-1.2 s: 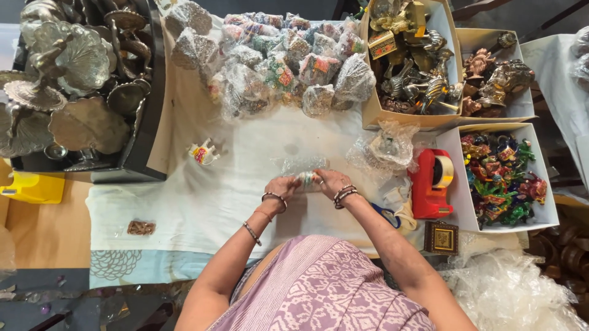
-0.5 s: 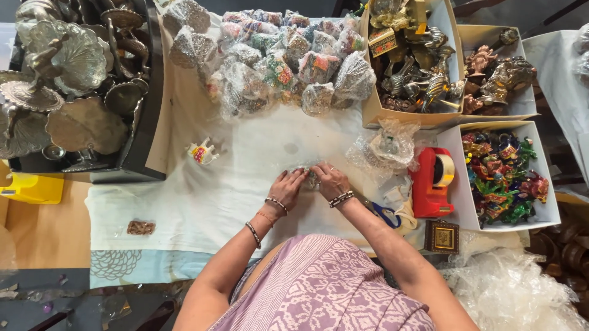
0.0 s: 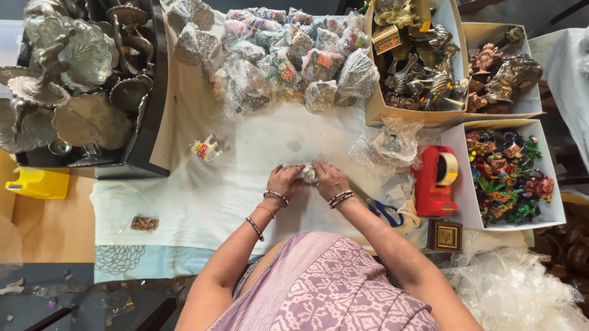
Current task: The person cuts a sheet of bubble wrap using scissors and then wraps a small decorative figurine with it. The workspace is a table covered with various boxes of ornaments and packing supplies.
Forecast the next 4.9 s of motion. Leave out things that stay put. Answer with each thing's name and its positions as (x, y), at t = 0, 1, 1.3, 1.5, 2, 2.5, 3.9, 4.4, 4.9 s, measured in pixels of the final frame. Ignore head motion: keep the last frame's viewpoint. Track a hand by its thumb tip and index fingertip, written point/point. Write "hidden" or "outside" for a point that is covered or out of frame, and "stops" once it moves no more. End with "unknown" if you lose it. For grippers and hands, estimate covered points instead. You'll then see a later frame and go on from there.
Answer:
small figurine in bubble wrap: (307, 173) (317, 181) (309, 179) (309, 178) (305, 176) (310, 173) (316, 177) (300, 158) (314, 168)
left hand: (300, 182)/(302, 168) (311, 192)/(319, 173) (309, 189)/(312, 182) (306, 183)/(302, 171) (303, 182)/(287, 171) (307, 174)/(309, 171) (324, 185)/(318, 163) (300, 157)/(293, 146) (307, 166)/(309, 156)
right hand: (313, 181)/(313, 162) (323, 172)/(327, 165) (316, 192)/(315, 174) (326, 182)/(319, 176) (316, 184)/(317, 172) (323, 176)/(321, 170) (322, 182)/(319, 172) (328, 173)/(328, 165) (327, 170)/(327, 155)

